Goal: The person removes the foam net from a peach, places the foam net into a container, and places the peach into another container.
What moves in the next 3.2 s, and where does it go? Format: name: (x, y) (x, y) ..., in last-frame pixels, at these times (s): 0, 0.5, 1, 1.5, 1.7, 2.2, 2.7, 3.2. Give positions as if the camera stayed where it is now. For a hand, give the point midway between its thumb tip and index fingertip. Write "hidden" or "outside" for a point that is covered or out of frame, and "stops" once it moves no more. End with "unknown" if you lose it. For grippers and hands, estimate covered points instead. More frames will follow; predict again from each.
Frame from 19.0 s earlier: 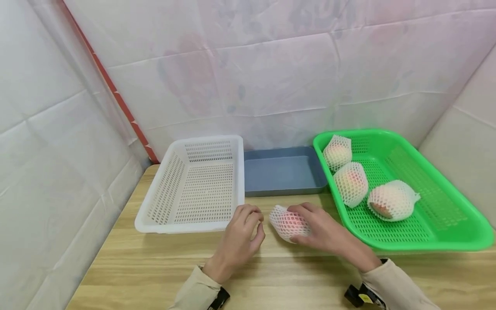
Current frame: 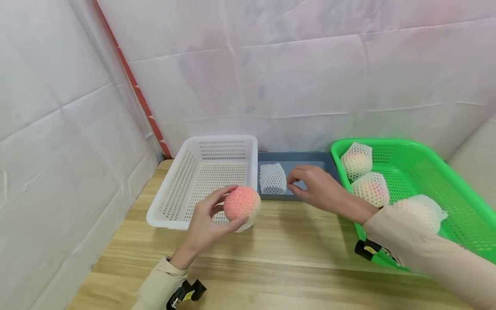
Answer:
pink and yellow peach: (242, 204) (231, 187) (224, 180) (213, 194) (204, 200) (191, 201) (192, 199) hidden
left hand: (248, 205) (240, 186) (235, 181) (228, 192) (218, 200) (205, 202) (209, 194) (241, 182)
right hand: (295, 190) (294, 216) (289, 231) (286, 239) (287, 242) (287, 244) (290, 239) (315, 200)

